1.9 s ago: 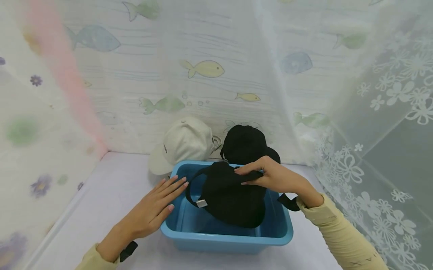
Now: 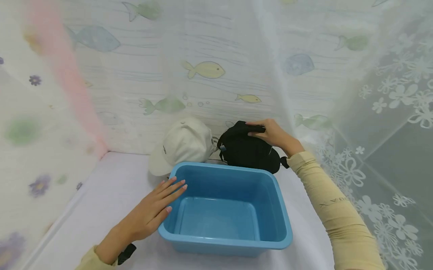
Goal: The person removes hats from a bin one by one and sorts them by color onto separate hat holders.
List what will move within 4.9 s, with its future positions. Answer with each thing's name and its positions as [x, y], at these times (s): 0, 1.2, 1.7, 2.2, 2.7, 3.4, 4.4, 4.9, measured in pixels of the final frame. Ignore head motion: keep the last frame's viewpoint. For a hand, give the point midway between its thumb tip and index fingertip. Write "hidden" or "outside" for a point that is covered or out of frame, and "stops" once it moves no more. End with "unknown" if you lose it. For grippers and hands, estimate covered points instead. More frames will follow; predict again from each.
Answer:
left hand: [178, 197] [178, 199] [193, 184] [222, 134] [226, 132] [225, 134] [231, 134] [230, 139]
right hand: [245, 130] [241, 136] [258, 126] [282, 153] [279, 170] [280, 166] [276, 155] [273, 159]

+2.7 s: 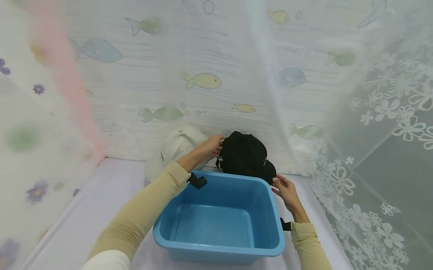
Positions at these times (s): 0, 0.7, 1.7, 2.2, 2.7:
right hand: [273, 176] [275, 173] [270, 162] [268, 166] [267, 169]

